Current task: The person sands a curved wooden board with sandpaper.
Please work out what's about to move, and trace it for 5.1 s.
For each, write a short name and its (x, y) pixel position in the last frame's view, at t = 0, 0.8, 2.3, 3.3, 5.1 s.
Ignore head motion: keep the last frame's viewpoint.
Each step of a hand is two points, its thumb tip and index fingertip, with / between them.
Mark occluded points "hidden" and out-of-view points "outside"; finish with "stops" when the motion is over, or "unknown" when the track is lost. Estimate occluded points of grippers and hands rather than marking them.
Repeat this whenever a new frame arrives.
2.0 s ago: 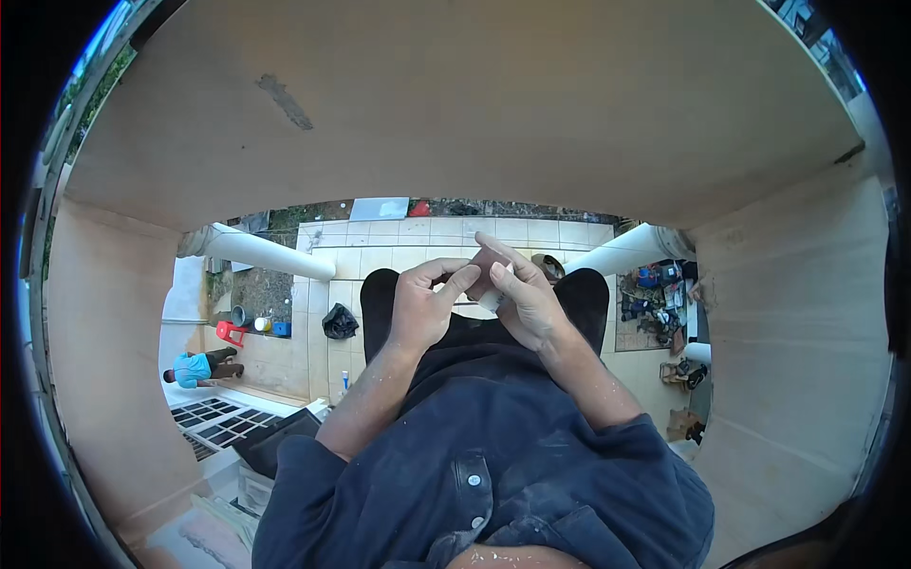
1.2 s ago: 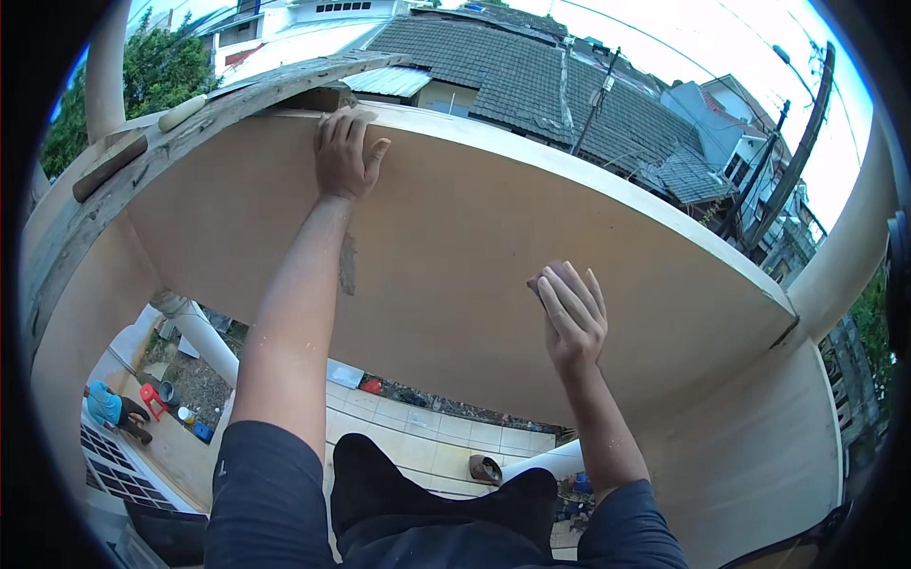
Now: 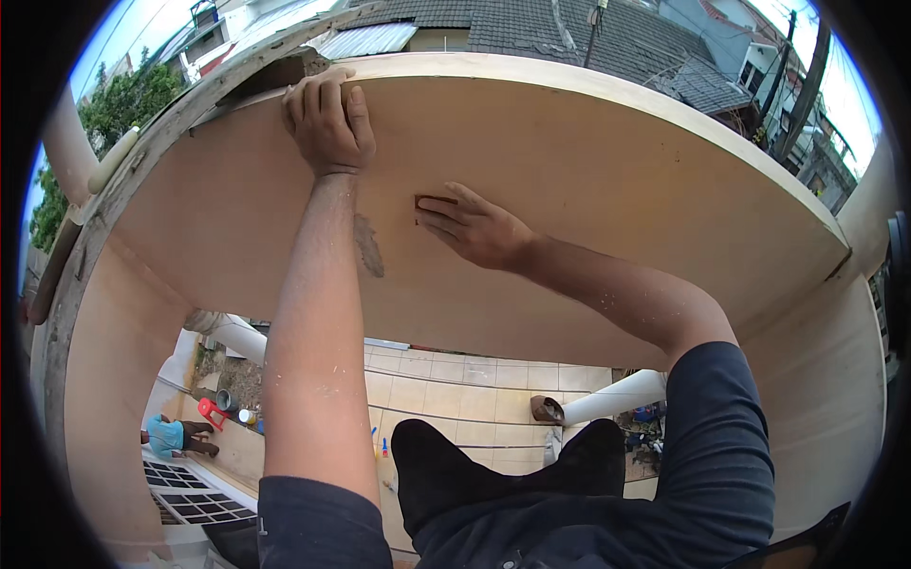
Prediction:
folded brown sandpaper: (433, 211) (416, 163) (415, 265) (451, 98) hidden
left hand: (357, 88)/(351, 72) (345, 85)/(341, 68) (345, 89)/(337, 71) (345, 72)/(337, 61) (342, 73)/(329, 54)
right hand: (453, 194)/(431, 181) (433, 195)/(405, 187) (430, 282)/(412, 266) (449, 145)/(420, 119) (419, 178)/(394, 158)

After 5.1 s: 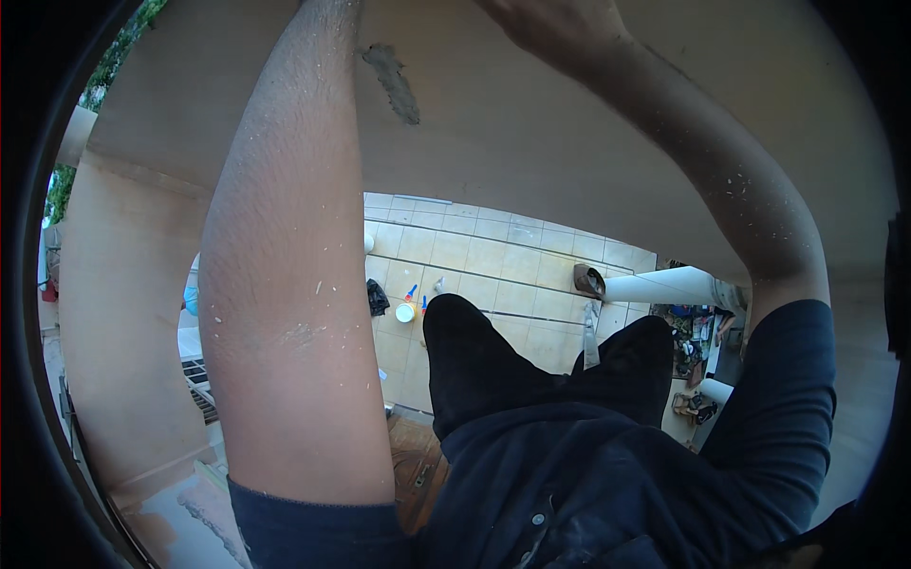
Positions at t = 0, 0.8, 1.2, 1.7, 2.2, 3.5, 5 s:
folded brown sandpaper: hidden (419, 77) outside (446, 75) (464, 19) (695, 295) (610, 371)
right hand: (479, 3)/outside (440, 108)/(413, 85) (469, 4)/outside (467, 97)/(441, 77) (495, 46)/(461, 26) (727, 295)/(708, 283) (641, 350)/(606, 363)

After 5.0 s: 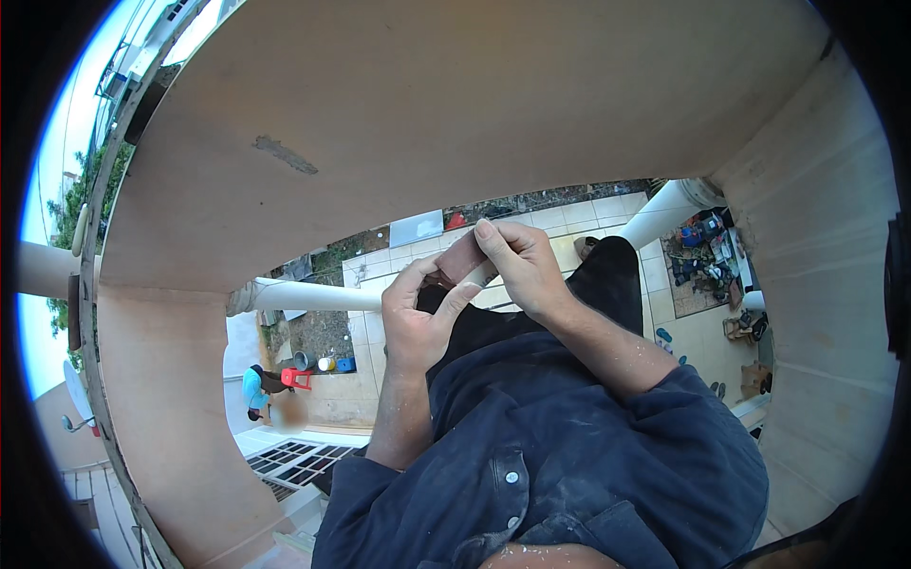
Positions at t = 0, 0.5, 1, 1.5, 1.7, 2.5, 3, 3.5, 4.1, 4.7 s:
folded brown sandpaper: (465, 259) (464, 262) (468, 247) (434, 141) (374, 79) (263, 7) (267, 12) (255, 23) (255, 22) (259, 15)
left hand: (462, 274)/(458, 270) (431, 268)/(436, 265) (431, 253)/(447, 259) (230, 84)/(196, 90) (195, 62)/(183, 60) (181, 69)/(182, 68) (182, 70)/(183, 69) (184, 68)/(182, 72) stops
right hand: (476, 227)/(467, 257) (456, 256)/(449, 261) (474, 231)/(461, 247) (433, 144)/(414, 134) (364, 85)/(340, 73) (275, 3)/(244, 19) (282, 2)/(249, 20) (267, 9)/(240, 23) stops

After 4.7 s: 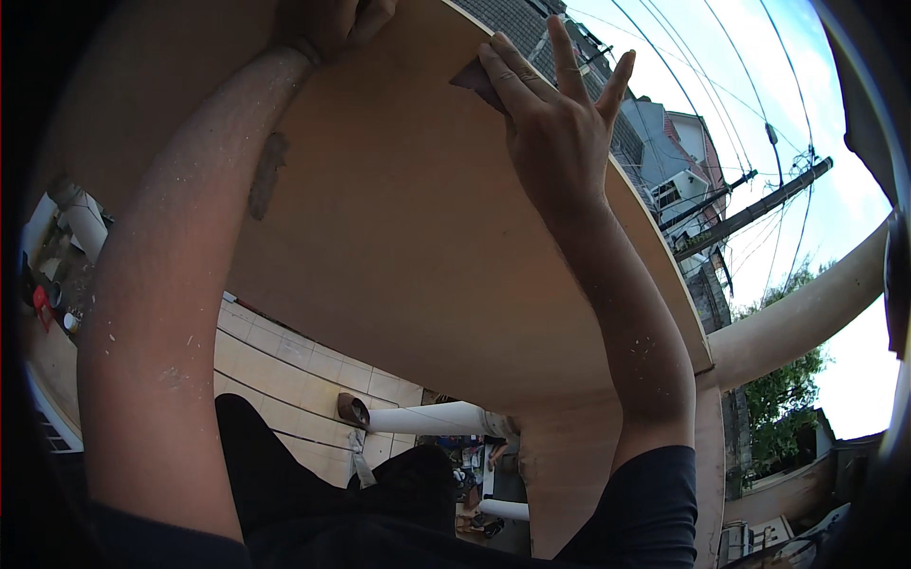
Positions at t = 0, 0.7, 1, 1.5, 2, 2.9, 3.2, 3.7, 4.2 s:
folded brown sandpaper: (484, 80) (463, 74) (463, 77) (472, 83) (454, 79) (641, 115) (623, 110) (619, 111) (621, 119)
left hand: outside outside outside outside outside outside (434, 131)/(463, 66) (427, 112)/(463, 34) (415, 131)/(452, 58)
right hand: (495, 85)/(474, 51) (492, 86)/(465, 49) (494, 85)/(467, 51) (500, 93)/(477, 46) (481, 92)/(467, 45) (645, 121)/(640, 106) (632, 116)/(623, 110) (627, 115)/(614, 113) (630, 121)/(613, 123)

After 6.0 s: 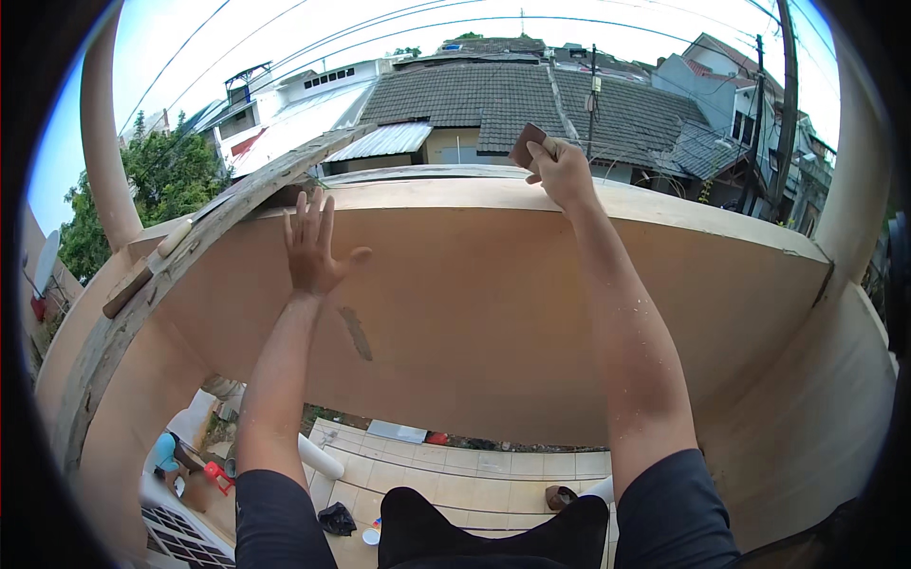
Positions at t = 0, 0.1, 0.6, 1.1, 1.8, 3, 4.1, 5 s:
folded brown sandpaper: (530, 147) (533, 147) (513, 160) (515, 161) (511, 167) (519, 171) (379, 263) (387, 299)
left hand: (375, 260)/(347, 207) (372, 194)/(346, 153) (524, 191)/(508, 185) (506, 165)/(502, 176) (503, 176)/(497, 177) (322, 198)/(319, 197) stops
right hand: (533, 148)/(535, 163) (535, 140)/(533, 158) (515, 158)/(527, 177) (514, 159)/(516, 172) (506, 168)/(520, 182) (513, 166)/(513, 167) (381, 252)/(375, 247) (384, 279)/(381, 272)

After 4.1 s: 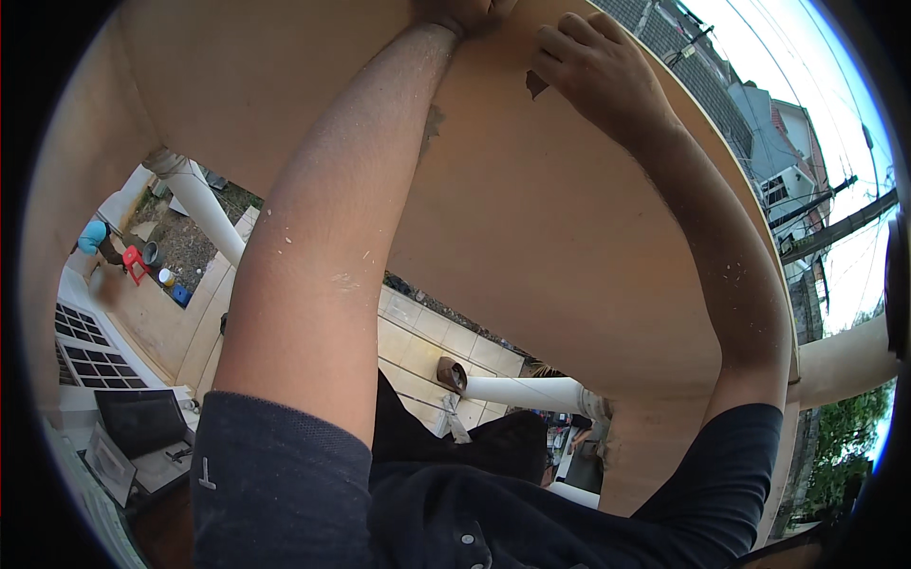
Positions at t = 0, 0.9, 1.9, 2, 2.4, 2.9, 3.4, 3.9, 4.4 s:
folded brown sandpaper: (538, 81) (499, 126) (544, 31) (493, 100) (493, 112) (543, 17) (503, 102) (486, 149) (574, 65)
right hand: (550, 70)/(550, 61) (510, 100)/(515, 89) (537, 44)/(536, 37) (505, 76)/(510, 68) (516, 75)/(529, 76) (553, 37)/(566, 51) (519, 83)/(534, 86) (500, 131)/(511, 128) (572, 86)/(575, 78)

